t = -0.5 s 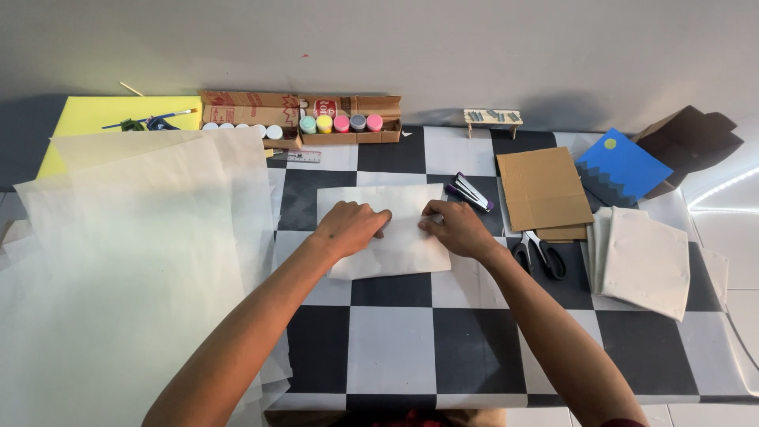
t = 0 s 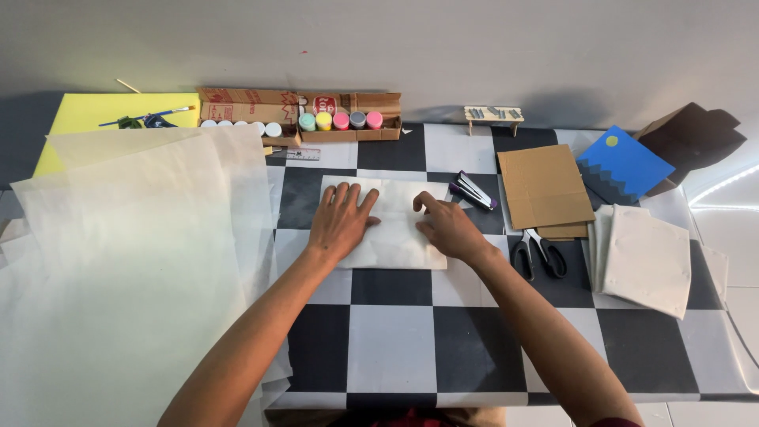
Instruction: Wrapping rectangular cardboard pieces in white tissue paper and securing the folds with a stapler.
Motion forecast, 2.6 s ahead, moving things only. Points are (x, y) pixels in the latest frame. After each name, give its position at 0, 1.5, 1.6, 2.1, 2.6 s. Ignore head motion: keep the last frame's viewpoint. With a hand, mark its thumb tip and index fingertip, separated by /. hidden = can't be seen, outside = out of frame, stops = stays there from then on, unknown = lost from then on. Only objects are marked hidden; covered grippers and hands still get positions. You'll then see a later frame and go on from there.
folded white tissue paper: (385, 223) (382, 196) (383, 193) (393, 147) (375, 163)
left hand: (375, 220)/(373, 194) (375, 204)/(340, 173) (376, 199)/(340, 170) (397, 223)/(357, 212) (374, 186)/(368, 198)
right hand: (421, 228)/(418, 212) (401, 222)/(403, 218) (402, 219)/(404, 215) (418, 184)/(418, 182) (395, 197)/(395, 199)

